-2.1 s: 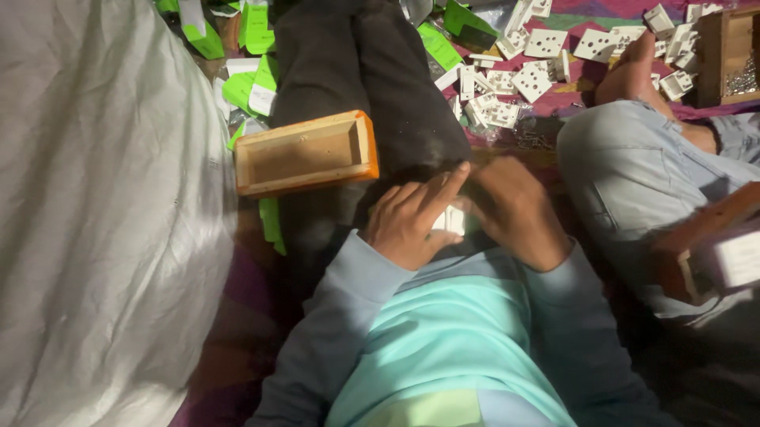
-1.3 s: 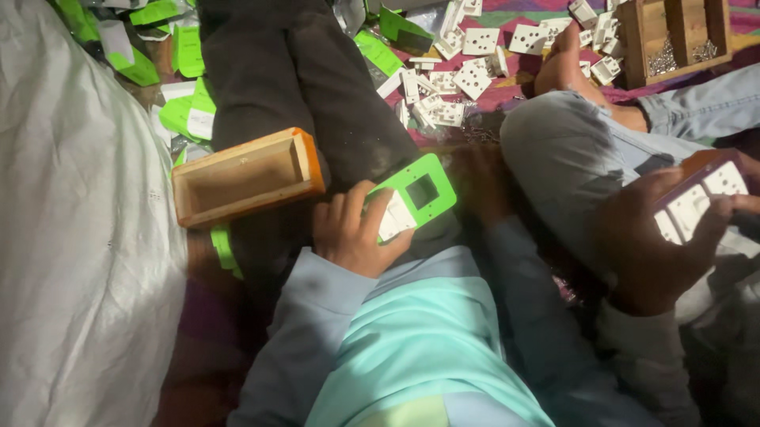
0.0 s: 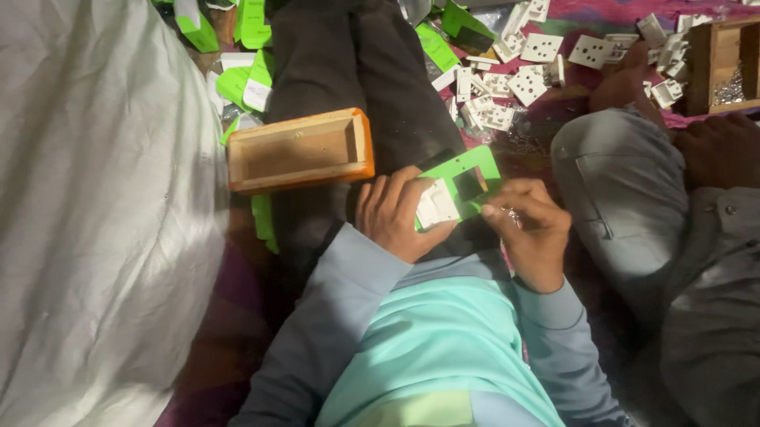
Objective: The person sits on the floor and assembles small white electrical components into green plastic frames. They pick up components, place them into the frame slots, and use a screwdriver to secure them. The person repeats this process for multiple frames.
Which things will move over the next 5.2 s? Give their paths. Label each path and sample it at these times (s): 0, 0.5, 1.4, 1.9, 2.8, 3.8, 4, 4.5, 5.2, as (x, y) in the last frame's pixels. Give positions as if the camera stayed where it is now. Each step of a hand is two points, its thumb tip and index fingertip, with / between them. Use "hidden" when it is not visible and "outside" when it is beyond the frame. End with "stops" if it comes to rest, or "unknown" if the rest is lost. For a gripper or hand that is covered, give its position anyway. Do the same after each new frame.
right hand: (490, 211)/(491, 202) (456, 226)/(455, 215) (460, 224)/(461, 217) (459, 221)/(458, 206) (456, 186)/(455, 176) (445, 189)/(445, 179) (440, 186)/(447, 174) (438, 199)/(450, 162) (443, 194)/(450, 171)

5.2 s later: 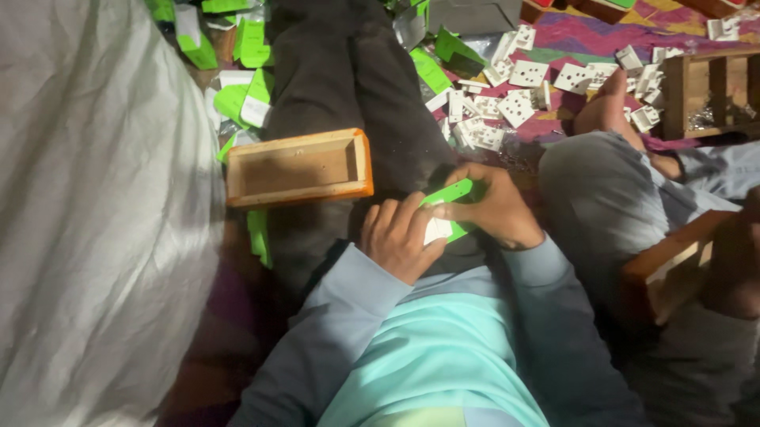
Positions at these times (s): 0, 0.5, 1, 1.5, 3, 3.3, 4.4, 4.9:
left hand: (441, 236)/(430, 212) (442, 234)/(431, 211) (440, 237)/(428, 213) (440, 239)/(430, 214) (418, 197)/(458, 199) (420, 199)/(460, 202) (409, 192)/(448, 192) (405, 190)/(448, 193)
right hand: (438, 212)/(445, 189) (439, 212)/(448, 190) (448, 211)/(449, 185) (447, 209)/(452, 188) (498, 225)/(493, 221) (471, 211)/(465, 211) (479, 238)/(468, 211) (510, 233)/(460, 205)

